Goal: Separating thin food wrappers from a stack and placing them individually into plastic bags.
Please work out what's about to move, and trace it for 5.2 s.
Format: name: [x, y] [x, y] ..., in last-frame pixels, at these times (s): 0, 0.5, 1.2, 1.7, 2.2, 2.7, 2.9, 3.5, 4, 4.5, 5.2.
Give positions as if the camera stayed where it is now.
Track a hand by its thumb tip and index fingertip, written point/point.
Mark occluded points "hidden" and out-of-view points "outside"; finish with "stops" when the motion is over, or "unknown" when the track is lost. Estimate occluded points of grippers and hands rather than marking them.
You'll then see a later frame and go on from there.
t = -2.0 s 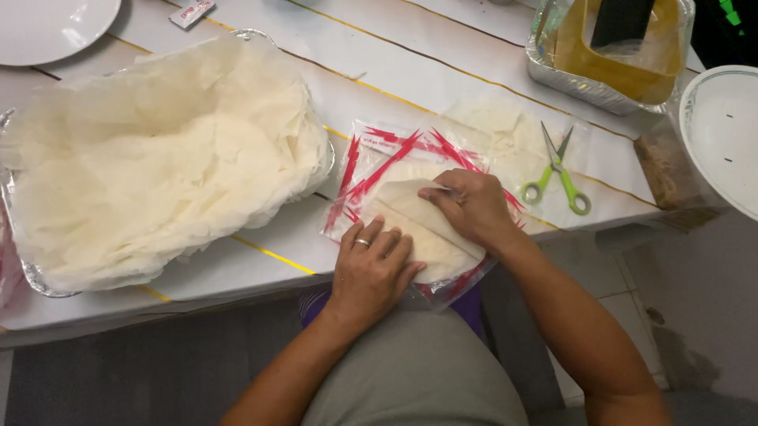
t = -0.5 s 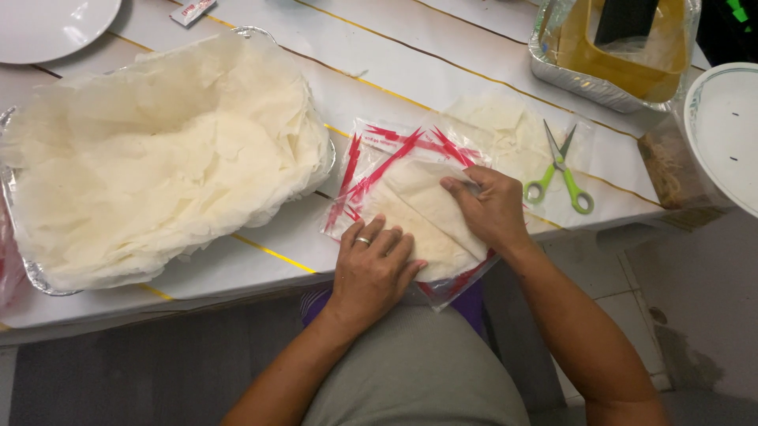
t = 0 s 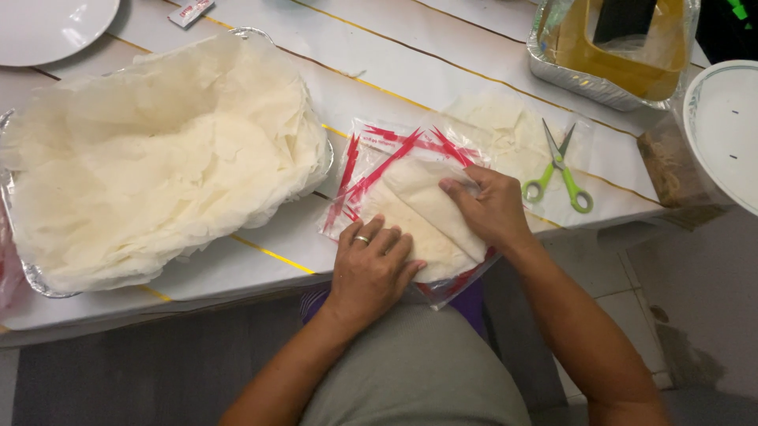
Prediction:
right hand: [446, 181]/[453, 185] [428, 187]/[432, 182] [441, 172]/[445, 178] [445, 170]/[454, 177] [451, 170]/[459, 177] [452, 168]/[461, 178] stops

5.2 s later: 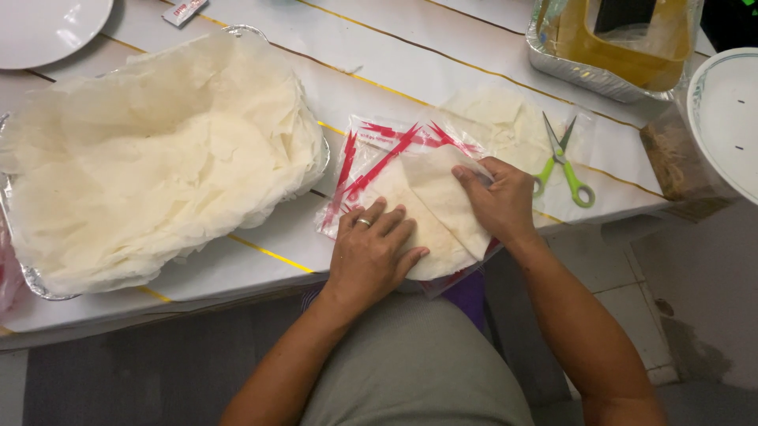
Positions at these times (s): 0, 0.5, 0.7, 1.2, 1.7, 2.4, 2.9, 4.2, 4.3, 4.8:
thin round pastry wrapper: [444, 193] [445, 193] [445, 192] [444, 189] [446, 191] [449, 188] [449, 185] [451, 184] [452, 184] [459, 186]
left hand: [424, 250]/[416, 222] [423, 250]/[415, 222] [424, 251]/[416, 223] [426, 249]/[416, 223] [426, 249]/[416, 223] [446, 254]/[443, 232] stops
right hand: [457, 164]/[464, 176] [460, 167]/[467, 178] [458, 166]/[466, 177] [459, 161]/[467, 168] [456, 181]/[467, 172] [465, 165]/[467, 162] [464, 159]/[465, 156] [470, 155]/[477, 162] [471, 157]/[480, 163] [483, 162]/[493, 175]

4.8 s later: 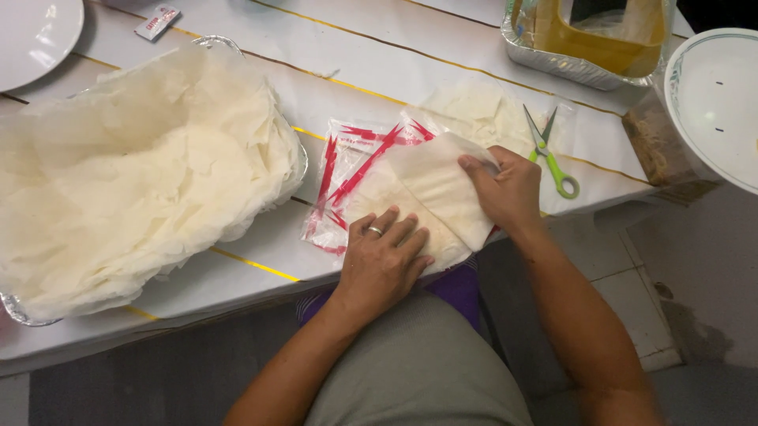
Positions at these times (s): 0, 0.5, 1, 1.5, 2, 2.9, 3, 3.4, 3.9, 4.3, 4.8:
thin round pastry wrapper: [443, 183] [443, 176] [441, 170] [440, 177] [450, 182] [468, 176] [470, 173] [469, 164] [468, 154] [474, 158] [484, 170]
left hand: [430, 257]/[427, 232] [430, 257]/[428, 232] [431, 256]/[429, 232] [422, 235]/[413, 208] [423, 236]/[413, 210] [423, 236]/[413, 210] [423, 235]/[413, 210] [423, 237]/[414, 211] [424, 238]/[407, 218] [424, 236]/[414, 211] [423, 237]/[414, 211]
right hand: [466, 158]/[477, 171] [454, 143]/[467, 148] [446, 133]/[456, 134] [437, 149]/[449, 142] [466, 150]/[479, 155] [497, 138]/[509, 149] [492, 134]/[504, 143] [483, 117]/[497, 122] [465, 108]/[483, 114] [483, 113]/[496, 113] [513, 130]/[526, 139]

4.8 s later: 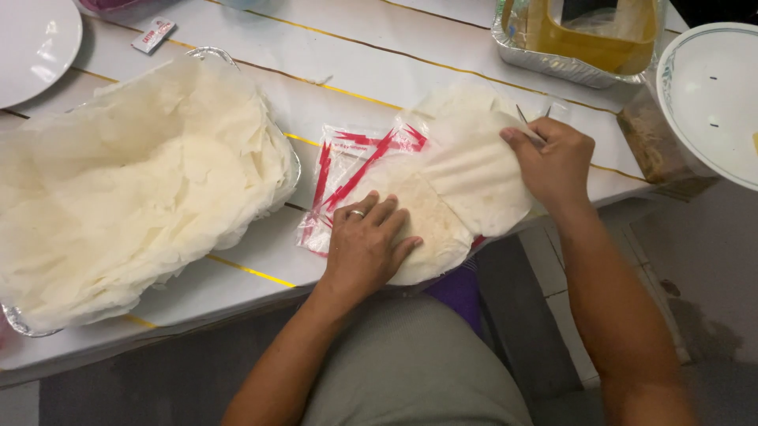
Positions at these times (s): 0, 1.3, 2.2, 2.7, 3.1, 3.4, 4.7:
thin round pastry wrapper: [478, 172] [491, 157] [513, 127] [443, 199] [400, 231] [397, 240] [368, 223]
left hand: [419, 239]/[408, 214] [418, 241]/[408, 215] [419, 241]/[402, 222] [391, 226]/[377, 190] [369, 242]/[360, 214] [367, 245]/[364, 225] [347, 216]/[349, 194]
right hand: [506, 131]/[520, 139] [518, 109]/[535, 122] [539, 79]/[550, 92] [445, 170]/[448, 166] [385, 273]/[379, 259] [392, 290]/[380, 271] [425, 262]/[466, 210]

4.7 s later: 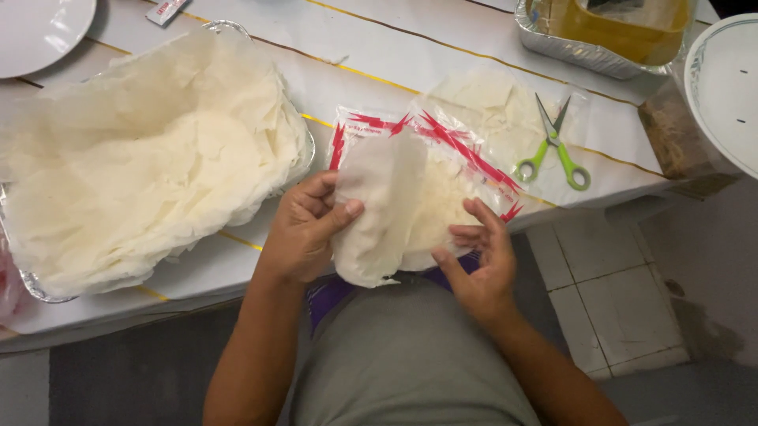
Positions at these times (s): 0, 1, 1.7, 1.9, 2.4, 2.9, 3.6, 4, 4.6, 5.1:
thin round pastry wrapper: [379, 209] [381, 226] [385, 222] [387, 223] [376, 207] [373, 208] [389, 216] [393, 214] [389, 209] [407, 203]
left hand: [359, 201]/[361, 179] [362, 228]/[315, 167] [378, 221]/[372, 185] [385, 221]/[393, 217] [364, 209]/[369, 201] [368, 208]/[366, 200] [351, 205]/[347, 197] [346, 188]/[341, 190] [350, 169]/[347, 176] [353, 181]/[351, 193]
right hand: [434, 252]/[479, 201] [431, 239]/[428, 235] [416, 237]/[413, 234] [422, 235]/[419, 232] [453, 178]/[455, 184] [422, 213]/[421, 184] [422, 212]/[419, 199] [440, 197]/[425, 194] [423, 244]/[420, 218] [450, 178]/[461, 154]

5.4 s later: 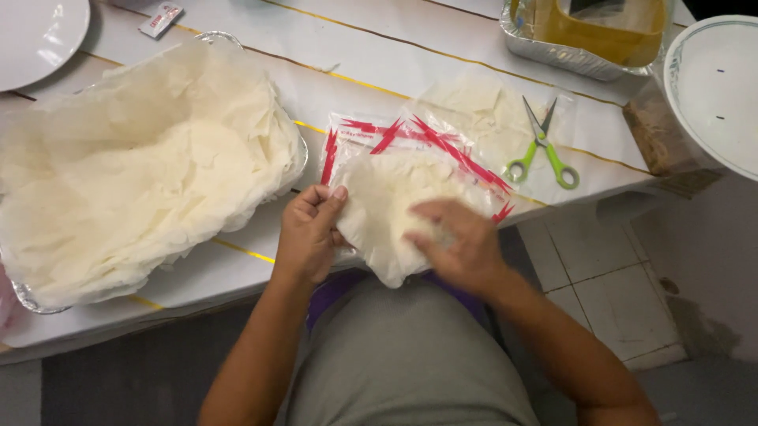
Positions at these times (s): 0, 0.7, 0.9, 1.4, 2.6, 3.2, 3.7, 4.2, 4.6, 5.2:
thin round pastry wrapper: [391, 213] [381, 224] [380, 224] [383, 218] [378, 226] [379, 216] [386, 231] [393, 226] [388, 222] [397, 229]
left hand: [341, 191]/[342, 203] [380, 247]/[356, 203] [380, 248]/[354, 208] [378, 250]/[375, 245] [361, 279]/[353, 264] [373, 271]/[366, 252] [388, 258]/[390, 258] [379, 249]/[385, 243] [402, 288]/[402, 267] [386, 264]/[390, 260]
right hand: [408, 236]/[413, 212] [397, 270]/[397, 232] [404, 263]/[402, 234] [412, 242]/[407, 228] [386, 286]/[387, 277] [394, 262]/[395, 265] [408, 245]/[405, 236] [441, 277]/[442, 270] [428, 282]/[416, 269] [408, 263]/[403, 239]

